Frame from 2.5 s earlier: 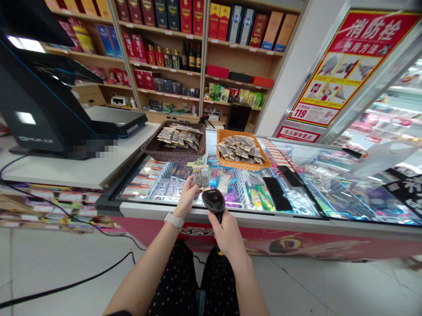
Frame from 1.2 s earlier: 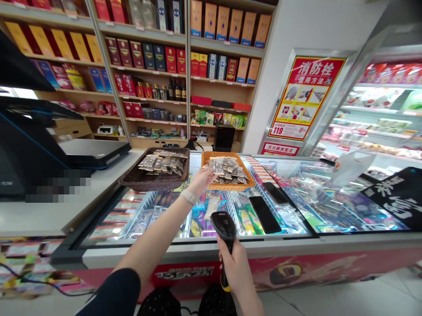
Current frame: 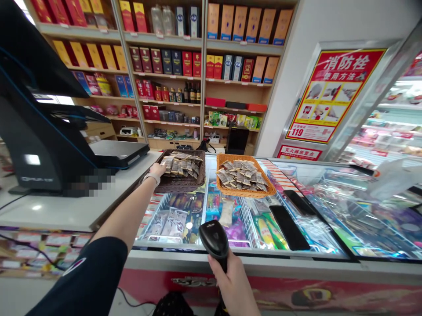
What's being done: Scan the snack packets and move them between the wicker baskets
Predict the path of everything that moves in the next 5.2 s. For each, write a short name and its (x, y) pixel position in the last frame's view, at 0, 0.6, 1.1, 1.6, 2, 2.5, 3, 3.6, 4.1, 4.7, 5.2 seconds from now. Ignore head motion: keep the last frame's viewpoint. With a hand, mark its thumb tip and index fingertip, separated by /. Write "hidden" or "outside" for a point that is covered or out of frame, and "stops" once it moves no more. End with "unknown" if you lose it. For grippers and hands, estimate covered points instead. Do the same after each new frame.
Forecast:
black handheld barcode scanner: (214, 240) (214, 241) (220, 240) (219, 242) (215, 241) (213, 240) (213, 241) (223, 242) (245, 244) (224, 241) (213, 247)
small clear snack packet: hidden hidden (193, 189) (203, 203) (202, 205) (201, 205) (201, 205) (202, 204) (236, 163) hidden hidden
right hand: (211, 253)/(208, 255) (210, 254)/(208, 257) (216, 254)/(212, 256) (214, 255)/(213, 253) (210, 255)/(210, 251) (207, 252)/(209, 245) (207, 253)/(208, 245) (217, 251)/(215, 250) (240, 252)/(235, 254) (221, 254)/(217, 257) (210, 260)/(208, 261)

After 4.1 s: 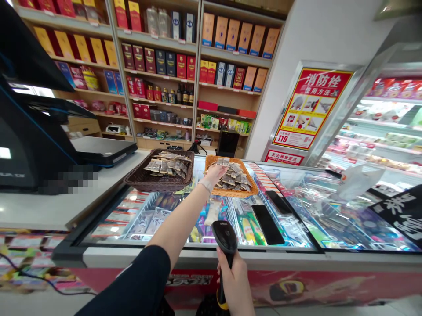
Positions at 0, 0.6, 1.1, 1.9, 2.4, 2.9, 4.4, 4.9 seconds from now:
black handheld barcode scanner: (225, 239) (205, 237) (195, 243) (207, 236) (201, 241) (202, 242) (213, 257) (213, 256)
small clear snack packet: hidden hidden hidden (186, 191) (194, 210) (194, 209) hidden hidden
left hand: (225, 167)/(222, 164) (165, 170)/(163, 166) (159, 171)/(149, 167) (186, 202)/(187, 204) (192, 219)/(193, 216) (191, 218)/(194, 216) (178, 174)/(177, 168) (169, 170)/(166, 171)
right hand: (219, 246)/(216, 250) (201, 248)/(198, 253) (190, 254)/(189, 257) (201, 248)/(198, 251) (196, 253)/(195, 249) (195, 254)/(195, 249) (209, 269)/(203, 273) (208, 269)/(203, 271)

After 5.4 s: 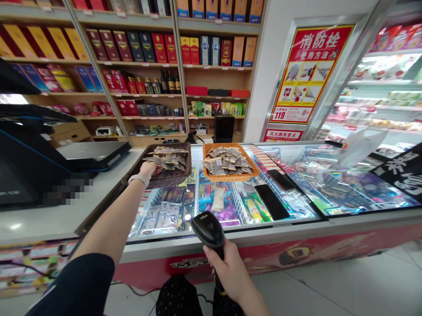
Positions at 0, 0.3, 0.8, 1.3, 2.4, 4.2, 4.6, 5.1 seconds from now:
black handheld barcode scanner: (208, 231) (203, 223) (220, 229) (219, 231) (244, 228) hidden (227, 224) (223, 226)
small clear snack packet: (157, 163) (156, 164) (200, 202) (203, 203) (216, 161) (217, 167) stops
small clear snack packet: hidden hidden hidden hidden hidden (170, 161) (207, 198) (207, 199)
left hand: (162, 161)/(161, 161) (153, 167)/(149, 171) (202, 215)/(192, 215) (202, 216)/(194, 213) (216, 168)/(211, 161) (170, 167)/(166, 168) (207, 206)/(202, 200) (207, 208)/(201, 201)
right hand: (205, 244)/(202, 248) (199, 236)/(196, 239) (214, 242)/(212, 241) (213, 243)/(211, 243) (240, 236)/(237, 244) unknown

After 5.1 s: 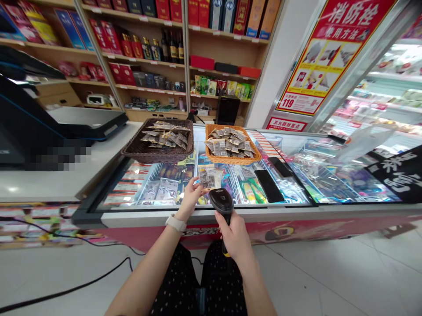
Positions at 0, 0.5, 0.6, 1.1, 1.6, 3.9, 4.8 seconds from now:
black handheld barcode scanner: (222, 202) (223, 202) (223, 202) (223, 202) (225, 203) (183, 190) (229, 188)
right hand: (217, 211)/(215, 213) (217, 210)/(216, 213) (218, 210)/(216, 213) (217, 211)/(216, 211) (220, 210)/(218, 215) (177, 199)/(179, 199) unknown

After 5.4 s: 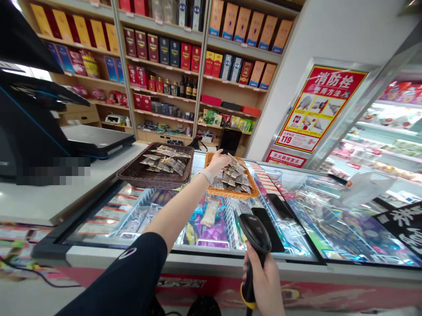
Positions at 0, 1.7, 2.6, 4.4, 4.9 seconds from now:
black handheld barcode scanner: (255, 234) (169, 239) (177, 238) (201, 238) (201, 245)
left hand: (230, 158)/(225, 151) (164, 218)/(159, 206) (163, 216)/(160, 203) unknown
right hand: (246, 242)/(244, 258) (159, 250)/(162, 250) (168, 249)/(169, 250) (195, 249)/(192, 256) (192, 263)/(192, 261)

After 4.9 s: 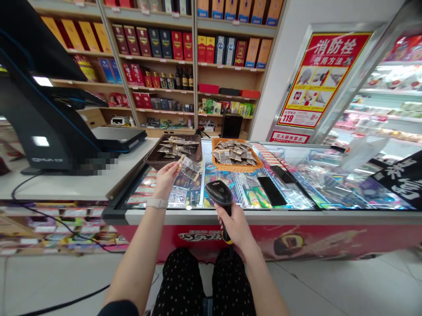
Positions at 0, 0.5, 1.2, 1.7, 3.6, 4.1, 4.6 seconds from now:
black handheld barcode scanner: (220, 195) (222, 184) (211, 194) (213, 194) (240, 164) (207, 163) (206, 165)
small clear snack packet: (190, 168) (196, 183) (194, 188) (195, 188) (228, 143) hidden hidden
left hand: (180, 164)/(177, 164) (191, 177)/(188, 175) (190, 181)/(190, 177) (190, 181)/(189, 178) (219, 142)/(216, 140) (178, 148)/(170, 147) (176, 142)/(171, 145)
right hand: (215, 203)/(214, 207) (215, 188)/(223, 200) (206, 198)/(214, 207) (209, 198)/(217, 208) (237, 169)/(239, 176) (204, 170)/(205, 174) (203, 171)/(204, 176)

